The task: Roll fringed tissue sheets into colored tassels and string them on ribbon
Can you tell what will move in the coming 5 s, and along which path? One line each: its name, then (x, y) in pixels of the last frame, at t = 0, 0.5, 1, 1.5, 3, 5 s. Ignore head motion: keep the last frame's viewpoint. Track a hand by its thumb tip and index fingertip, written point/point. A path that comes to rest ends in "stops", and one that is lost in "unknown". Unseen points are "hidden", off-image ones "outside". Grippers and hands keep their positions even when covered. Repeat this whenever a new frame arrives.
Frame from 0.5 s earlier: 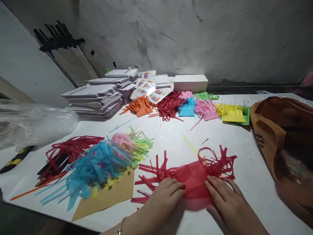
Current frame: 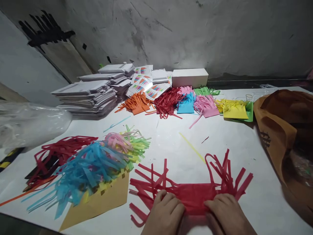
red fringed tissue sheet: (193, 197) (197, 196) (194, 192) (190, 197) (188, 204) hidden
left hand: (180, 208)/(183, 215) (178, 190)/(178, 195) (185, 200)/(191, 194) (173, 195)/(176, 202) (176, 197)/(179, 203) unknown
right hand: (213, 209)/(204, 205) (218, 190)/(213, 180) (208, 209)/(194, 200) (209, 195)/(205, 202) (205, 202)/(194, 198) unknown

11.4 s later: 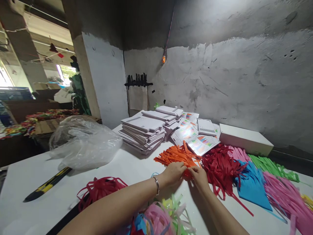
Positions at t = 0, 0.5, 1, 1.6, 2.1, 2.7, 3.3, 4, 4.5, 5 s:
orange fringed tissue sheet: hidden hidden hidden hidden hidden (191, 168) (209, 168) (250, 221) hidden hidden
stack of orange fringed tissue: (180, 159) (180, 158) (180, 159) (180, 159) (179, 160) (179, 159) (175, 154) (186, 145) (187, 157) (187, 157)
left hand: (185, 177)/(185, 172) (186, 170)/(185, 166) (189, 167)/(187, 165) (188, 168)/(187, 167) (188, 172)/(186, 170) (189, 167)/(186, 166) (169, 143)/(168, 147) (186, 148)/(184, 147) outside unknown
right hand: (186, 167)/(187, 167) (187, 168)/(187, 168) (186, 169)/(186, 168) (185, 169)/(186, 169) (189, 169)/(188, 170) (197, 161)/(195, 160) (238, 157)/(234, 156) unknown

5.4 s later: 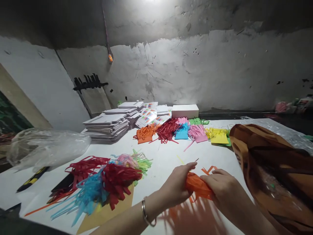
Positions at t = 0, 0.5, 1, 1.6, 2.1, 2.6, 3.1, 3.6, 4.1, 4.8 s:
orange fringed tissue sheet: (198, 185) (217, 171) (193, 208) (202, 214) (194, 209) (197, 210) (197, 205) (193, 203) (200, 207) (192, 208)
left hand: (193, 195)/(199, 167) (189, 171)/(195, 168) outside/(188, 216) outside/(197, 222) (143, 209)/(153, 200) (197, 234)/(202, 234) (186, 200)/(184, 206) (185, 198)/(186, 196) (189, 211)/(191, 215) (182, 211)/(186, 215)
right hand: (210, 183)/(202, 188) (248, 174)/(235, 164) (216, 227)/(204, 210) (254, 230)/(253, 207) outside/(205, 224) outside/(205, 231) (206, 196)/(207, 207) (204, 209)/(197, 210) (237, 202)/(238, 192) (205, 209)/(202, 217)

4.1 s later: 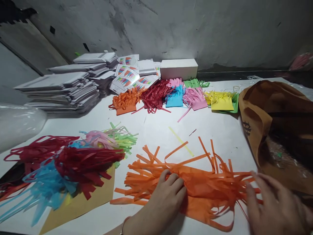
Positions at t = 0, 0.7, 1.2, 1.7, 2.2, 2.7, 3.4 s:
orange fringed tissue sheet: (196, 185) (187, 190) (186, 189) (182, 192) (185, 189) (181, 189) (182, 189)
left hand: (182, 191)/(185, 195) (174, 196)/(179, 199) (171, 186)/(174, 190) (174, 193)/(177, 200) (170, 188)/(172, 194) (174, 192)/(175, 194) (174, 189)/(173, 192)
right hand: (244, 184)/(247, 173) (203, 192)/(198, 197) (201, 179)/(196, 180) (192, 194)/(187, 198) (199, 182)/(200, 189) (189, 186)/(188, 197) (196, 186)/(191, 193)

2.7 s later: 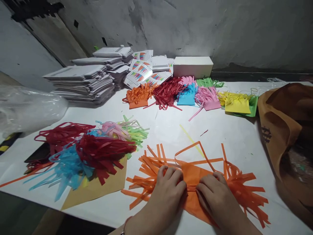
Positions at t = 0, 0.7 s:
right hand: (200, 186)/(198, 196) (207, 186)/(201, 193)

